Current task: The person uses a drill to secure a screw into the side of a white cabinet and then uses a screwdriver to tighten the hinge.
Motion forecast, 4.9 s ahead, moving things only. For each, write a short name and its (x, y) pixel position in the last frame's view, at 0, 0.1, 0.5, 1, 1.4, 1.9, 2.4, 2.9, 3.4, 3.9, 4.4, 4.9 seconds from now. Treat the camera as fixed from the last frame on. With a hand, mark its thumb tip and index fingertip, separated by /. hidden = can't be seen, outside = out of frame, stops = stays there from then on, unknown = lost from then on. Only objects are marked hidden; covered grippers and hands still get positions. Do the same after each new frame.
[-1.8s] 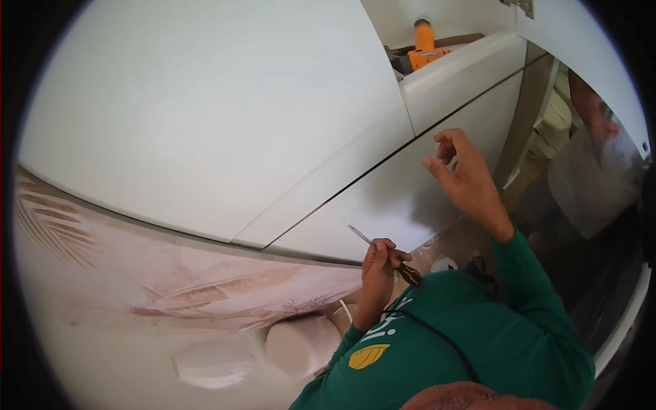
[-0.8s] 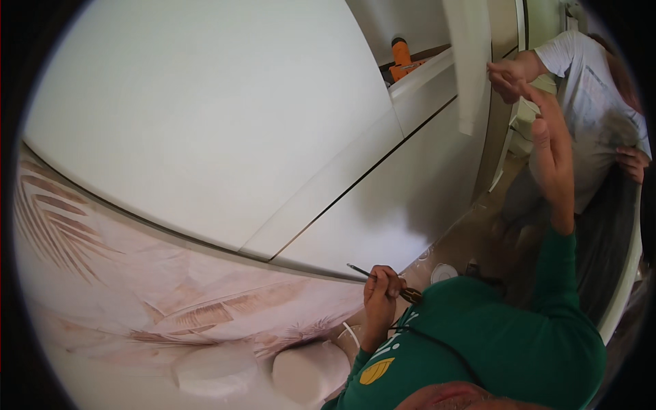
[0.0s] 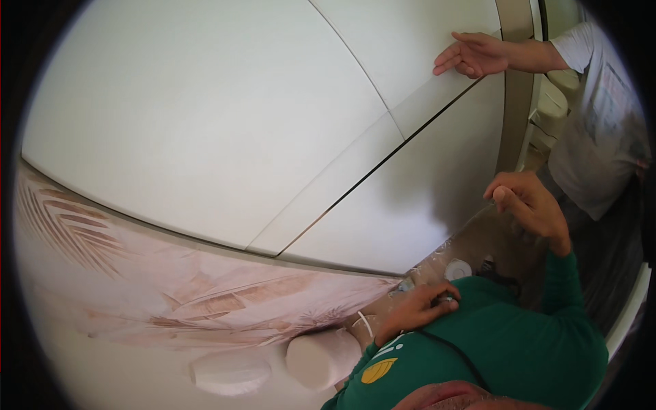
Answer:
black and yellow screwdriver: (447, 298) (449, 294) (447, 281) (411, 244) (418, 207) (414, 234) (417, 226) (404, 183) (374, 134) (381, 131) (369, 135) (360, 163)
white cabinet door: (415, 31) (415, 31) (415, 31) (415, 31) (415, 31) (415, 31) outside outside outside outside outside outside
left hand: (455, 305)/(456, 298) (458, 302)/(458, 294) (458, 290)/(457, 282) (427, 235)/(428, 233) (431, 187)/(435, 189) (414, 207)/(413, 208) (424, 203)/(415, 201) (415, 157)/(402, 154) (392, 112)/(365, 126) (397, 115)/(369, 128) (398, 115)/(365, 131) (384, 137)/(360, 154)
right hand: (495, 190)/(496, 202) (493, 194)/(494, 206) (485, 208)/(489, 215) (469, 181)/(471, 187) (471, 146)/(473, 148) (442, 92)/(435, 52) (355, 63)/(360, 18) (374, 66)/(377, 19) (362, 58)/(365, 15) (364, 57)/(366, 14) (377, 56)/(378, 14) (396, 86)/(411, 88)

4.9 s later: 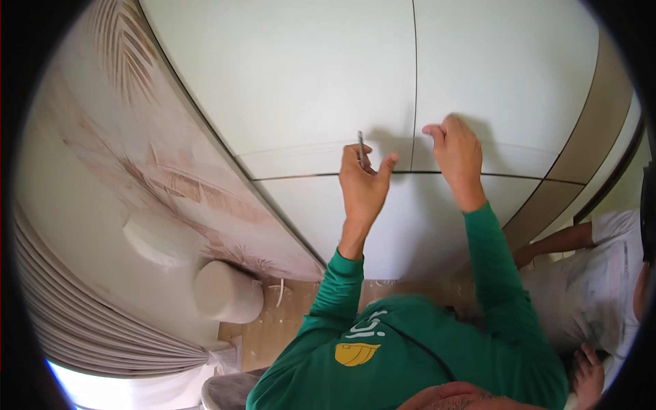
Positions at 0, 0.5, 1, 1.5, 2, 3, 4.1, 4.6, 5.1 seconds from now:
black and yellow screwdriver: (363, 159) (317, 201) (305, 216) (310, 222) (311, 221) (407, 180) (368, 222) (336, 238) (336, 239)
white cabinet door: (507, 41) (506, 36) (511, 43) (512, 33) (513, 23) (527, 38) (595, 194) stops
left hand: (395, 154)/(368, 153) (348, 186)/(328, 190) (331, 198)/(315, 202) (337, 206)/(322, 209) (338, 207)/(323, 209) (422, 169)/(419, 152) (394, 224)/(401, 206) (360, 227)/(360, 212) (360, 230)/(360, 214)
right hand: (436, 127)/(446, 136) (435, 141)/(453, 151) (439, 128)/(451, 142) (441, 145)/(461, 162) (438, 127)/(450, 141) (437, 139)/(466, 128) (464, 232)/(484, 223) (433, 133)/(438, 132) (429, 123)/(434, 126)

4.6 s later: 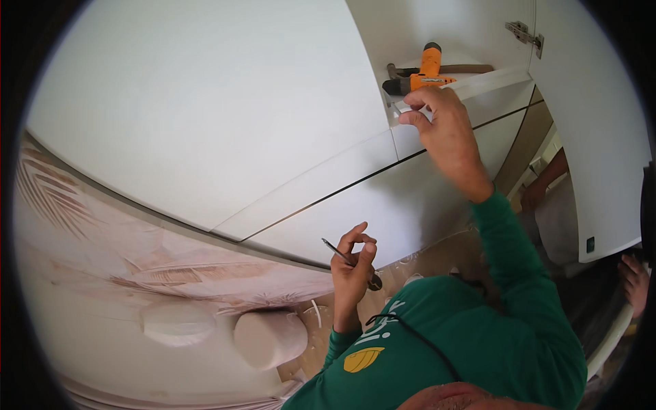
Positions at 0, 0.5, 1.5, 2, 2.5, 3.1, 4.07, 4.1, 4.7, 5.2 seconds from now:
black and yellow screwdriver: (353, 264) (352, 264) (387, 263) (360, 285) (356, 285) (357, 292) (362, 274) (362, 275) (384, 195) (381, 185)
white cabinet door: (600, 118) (600, 118) (582, 35) outside outside outside stops
left hand: (371, 243)/(364, 226) (373, 245)/(365, 227) (412, 254)/(409, 238) (382, 271)/(378, 256) (377, 272)/(374, 258) (379, 276)/(374, 261) (384, 258)/(378, 240) (386, 257)/(379, 239) (395, 173)/(380, 152) (391, 161)/(374, 142)
right hand: (407, 112)/(413, 108) (397, 101)/(404, 102) (578, 177)/(608, 130) (421, 89)/(429, 28) (391, 74)/(392, 17) (418, 91)/(430, 45) (458, 122)/(440, 120) (458, 121)/(439, 118) (444, 113)/(418, 112) (454, 110)/(415, 111)

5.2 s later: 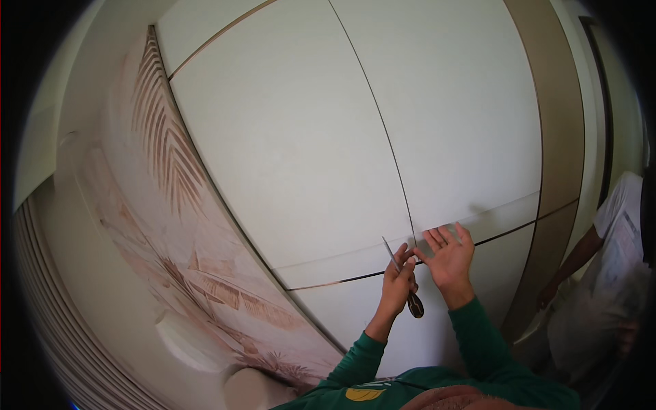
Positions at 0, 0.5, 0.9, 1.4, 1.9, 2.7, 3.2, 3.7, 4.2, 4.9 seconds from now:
black and yellow screwdriver: (403, 277) (399, 275) (398, 273) (400, 270) (385, 286) (383, 284) (387, 274) (393, 280) (446, 267) (541, 310)
white cabinet door: (456, 92) (456, 92) (456, 92) (456, 92) (456, 92) (456, 92) (456, 92) (428, 122) (441, 147) (521, 176)
white cabinet door: (282, 123) (282, 123) (282, 123) (282, 123) (282, 123) (282, 123) (282, 123) (282, 123) (282, 123) (305, 204)
left hand: (412, 259)/(406, 246) (409, 255)/(405, 243) (409, 254)/(404, 240) (411, 254)/(406, 240) (391, 266)/(386, 255) (383, 264)/(379, 252) (383, 260)/(382, 247) (399, 261)/(392, 244) (456, 262)/(454, 247) (558, 320)/(559, 301)
right hand: (460, 224)/(439, 227) (464, 227)/(440, 228) (464, 226)/(441, 227) (465, 228)/(441, 229) (465, 224)/(444, 226) (470, 216)/(448, 220) (470, 207)/(455, 213) (490, 217)/(464, 219) (505, 270)/(483, 253) (397, 217)/(407, 194)

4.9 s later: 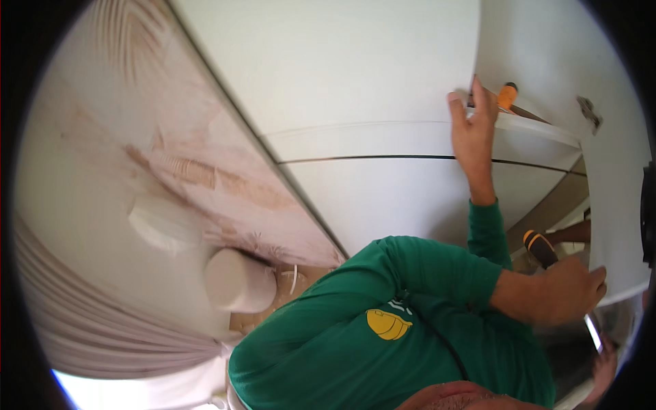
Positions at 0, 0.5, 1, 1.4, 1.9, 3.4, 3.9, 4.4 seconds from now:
black and yellow screwdriver: (566, 284) (380, 189) (344, 225) (322, 247) (300, 267) (327, 68) stops
white cabinet door: (620, 154) (595, 175) stops
white cabinet door: (338, 41) (367, 47) (170, 125) (103, 176) (134, 190) stops
left hand: (575, 304)/(584, 288) (410, 187)/(392, 161) (267, 240)/(263, 222) (233, 259)/(246, 238) (256, 253)/(279, 235) (282, 75)/(282, 70) stops
right hand: (453, 97)/(472, 76) (481, 101)/(479, 94) (384, 304)/(396, 273) (288, 352)/(248, 328) (350, 255)/(343, 231) (362, 71)/(356, 61) (351, 65)/(351, 61) (354, 65)/(347, 52)

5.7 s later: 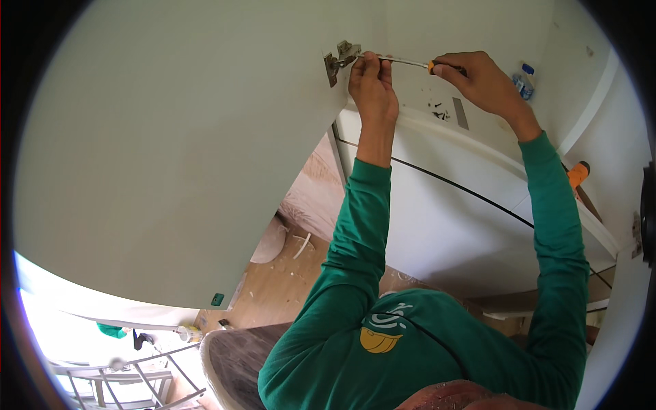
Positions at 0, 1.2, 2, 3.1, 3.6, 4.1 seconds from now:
black and yellow screwdriver: (420, 65) (422, 64) (605, 296) outside (575, 383) (517, 367)
white cabinet door: (620, 313) (620, 313) (620, 313) (622, 331) (631, 294) (623, 231)
white cabinet door: (169, 133) (148, 110) (444, 51) outside (507, 8) (507, 8)
left hand: (368, 54)/(368, 55) (249, 216)/(280, 200) (384, 220)/(393, 201) (458, 159)/(448, 175) (446, 247)/(434, 256) (438, 313)/(435, 310)
right hand: (437, 68)/(439, 68) (436, 66)/(439, 69) (599, 304)/(594, 275) unknown

